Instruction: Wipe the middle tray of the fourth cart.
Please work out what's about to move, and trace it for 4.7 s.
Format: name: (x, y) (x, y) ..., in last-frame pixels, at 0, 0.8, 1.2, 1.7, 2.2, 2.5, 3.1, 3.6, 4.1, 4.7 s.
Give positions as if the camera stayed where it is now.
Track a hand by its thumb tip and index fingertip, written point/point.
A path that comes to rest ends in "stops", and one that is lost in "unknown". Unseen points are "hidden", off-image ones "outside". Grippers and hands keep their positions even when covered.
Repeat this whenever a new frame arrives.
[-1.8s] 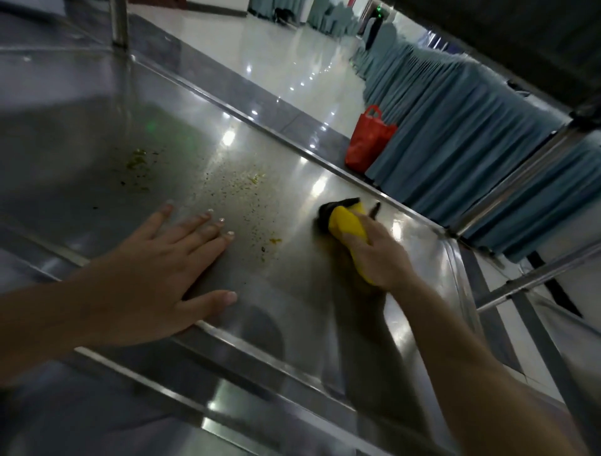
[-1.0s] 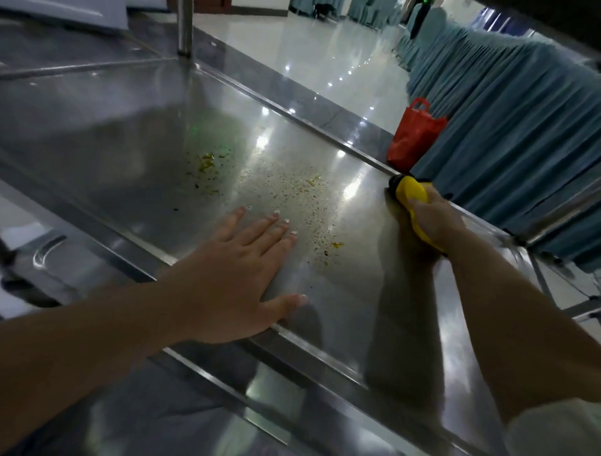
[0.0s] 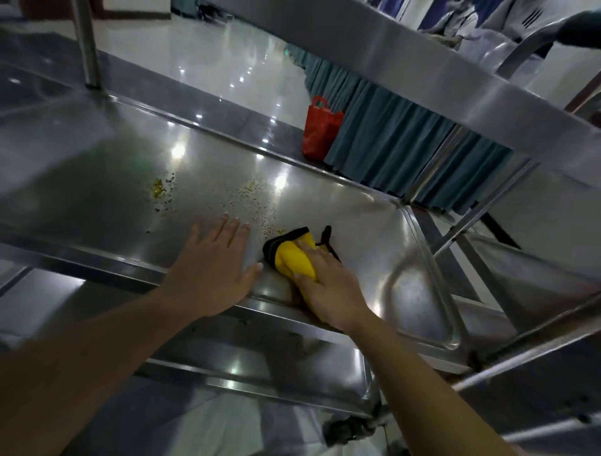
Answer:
yellow and dark gray cleaning cloth: (295, 258) (251, 231) (262, 240) (259, 167) (237, 167) (204, 203) (232, 181) (195, 183) (106, 185) (137, 189)
left hand: (261, 258)/(247, 216) (172, 222)/(153, 189) (146, 194)/(124, 174) (135, 193)/(110, 186) (139, 195)/(111, 174) (136, 192)/(112, 175) (110, 191)/(97, 167) (97, 196)/(81, 161) (47, 190)/(18, 163) (44, 180)/(17, 146)
right hand: (296, 271)/(300, 237) (251, 239)/(254, 210) (266, 256)/(263, 221) (256, 168)/(263, 152) (235, 167)/(240, 157) (205, 211)/(206, 188) (233, 177)/(237, 163) (199, 172)/(197, 157) (115, 184)/(95, 161) (143, 202)/(128, 170)

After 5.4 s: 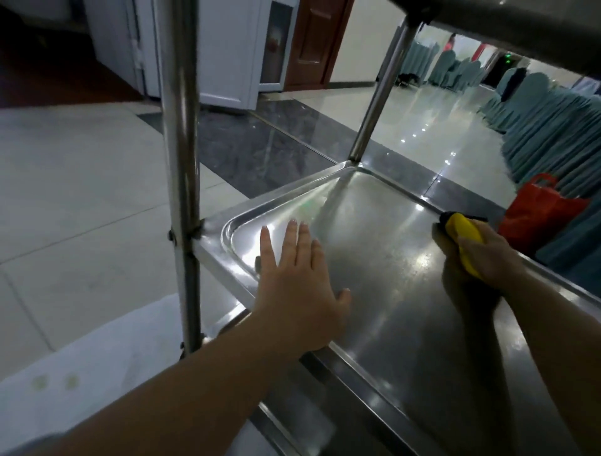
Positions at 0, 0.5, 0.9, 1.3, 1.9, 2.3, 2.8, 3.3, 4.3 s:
yellow and dark gray cleaning cloth: (463, 233) (375, 285) (365, 234) (410, 206) (505, 255) (368, 183) (355, 253) (346, 263) (480, 355)
left hand: (347, 279)/(316, 226) (316, 266)/(305, 222) (304, 267)/(282, 226) (303, 267)/(285, 225) (311, 262)/(291, 220) (307, 265)/(289, 220) (317, 269)/(282, 222) (312, 356)/(283, 247) (433, 364)/(400, 296)
right hand: (454, 234)/(461, 221) (372, 306)/(372, 263) (366, 244)/(363, 215) (407, 206)/(413, 189) (494, 255)/(496, 255) (361, 171)/(363, 171) (361, 266)/(355, 235) (335, 272)/(346, 240) (476, 375)/(496, 322)

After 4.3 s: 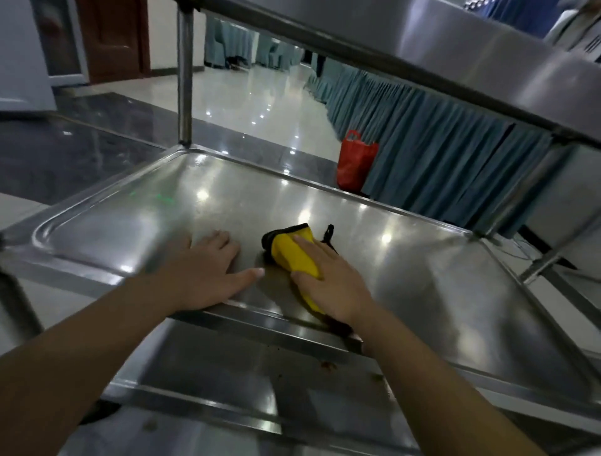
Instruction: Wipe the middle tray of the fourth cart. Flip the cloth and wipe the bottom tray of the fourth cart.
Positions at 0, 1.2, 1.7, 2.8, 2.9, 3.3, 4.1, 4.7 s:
yellow and dark gray cleaning cloth: (294, 255) (283, 248) (296, 225) (298, 282) (299, 282) (292, 287) (303, 244) (231, 228)
left hand: (260, 271)/(240, 240) (283, 225)/(278, 212) (244, 214)/(265, 192) (291, 301)/(283, 246) (290, 290)/(278, 237) (271, 272)/(255, 231) (237, 252)/(213, 219) (185, 244)/(169, 220)
right hand: (294, 268)/(298, 230) (296, 246)/(312, 190) (311, 226)/(325, 209) (305, 277)/(324, 261) (303, 279)/(316, 247) (292, 287)/(298, 257) (293, 250)/(288, 229) (231, 232)/(225, 213)

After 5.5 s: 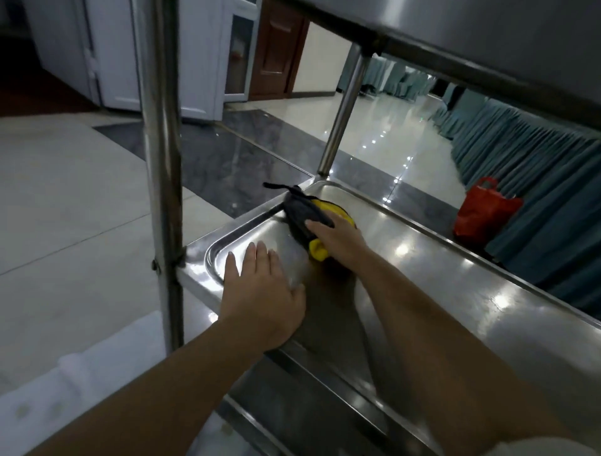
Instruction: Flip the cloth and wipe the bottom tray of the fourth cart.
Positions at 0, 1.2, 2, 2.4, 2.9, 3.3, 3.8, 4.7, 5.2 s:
yellow and dark gray cleaning cloth: (314, 222) (401, 272) (513, 388) outside (547, 393) outside (498, 312) (575, 406) outside
left hand: (298, 277)/(272, 240) (366, 310)/(348, 285) (463, 390)/(439, 334) (549, 455)/(521, 389) (536, 445)/(486, 365) (527, 443)/(482, 369) (516, 427)/(480, 368) outside/(487, 375) (595, 453)/(532, 397)
right hand: (307, 221)/(310, 214) (394, 275)/(395, 260) (514, 400)/(501, 361) outside (542, 398)/(537, 362) outside (485, 309)/(484, 294) (569, 423)/(565, 381) outside

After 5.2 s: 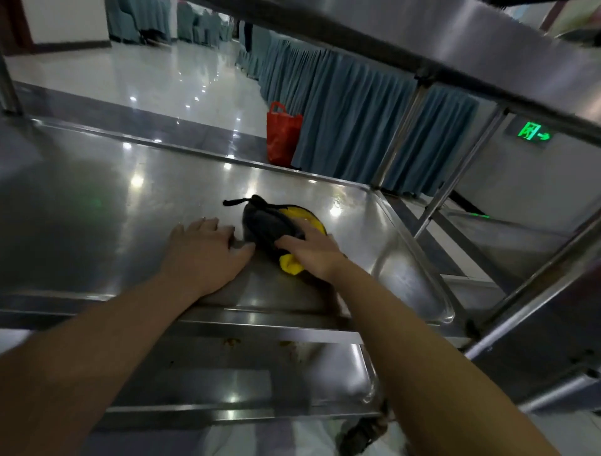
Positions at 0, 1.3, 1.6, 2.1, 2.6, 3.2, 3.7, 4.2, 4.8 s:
yellow and dark gray cleaning cloth: (282, 230) (360, 208) (334, 231) (318, 269) (273, 372) (206, 417) (172, 363) (165, 381) (114, 362)
left hand: (255, 246)/(236, 235) (258, 241)/(241, 221) (258, 240)/(237, 223) (254, 241)/(236, 228) (226, 282)/(240, 271) (50, 401)/(80, 377) (70, 363)/(69, 345) (89, 385)/(38, 348) (85, 391)/(51, 348)
right hand: (276, 238)/(280, 218) (344, 208)/(348, 208) (316, 239)/(327, 220) (322, 285)/(322, 258) (286, 420)/(278, 352) (208, 430)/(203, 401) (167, 367)/(164, 347) (155, 413)/(164, 369) (84, 372)/(101, 348)

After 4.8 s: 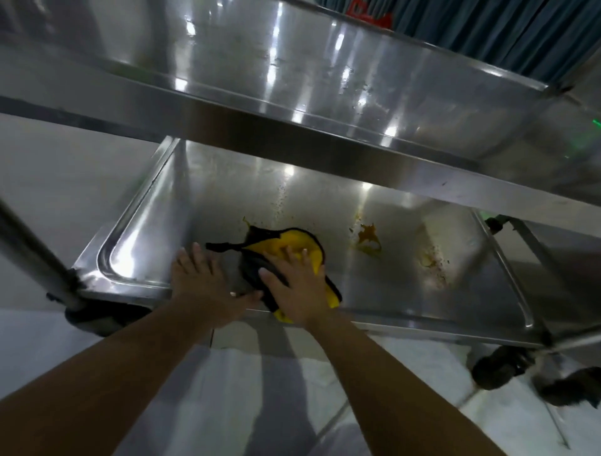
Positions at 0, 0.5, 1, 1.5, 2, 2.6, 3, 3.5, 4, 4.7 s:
yellow and dark gray cleaning cloth: (284, 265) (363, 276) (218, 245) (348, 268) (268, 259) (439, 285) (373, 260) (487, 287) (449, 272) (377, 274)
left hand: (256, 290)/(212, 246) (221, 285)/(170, 238) (217, 293)/(166, 236) (242, 287)/(194, 235) (251, 280)/(214, 239) (332, 285)/(311, 260) (330, 291)/(310, 264) (356, 281)/(323, 258) (352, 278)/(322, 254) (335, 286)/(322, 257)
right hand: (261, 270)/(264, 250) (348, 281)/(356, 259) (186, 239)/(193, 226) (329, 266)/(340, 258) (249, 273)/(253, 246) (415, 283)/(422, 272) (354, 267)/(354, 246) (464, 288)/(469, 275) (437, 278)/(436, 256) (375, 296)/(361, 265)

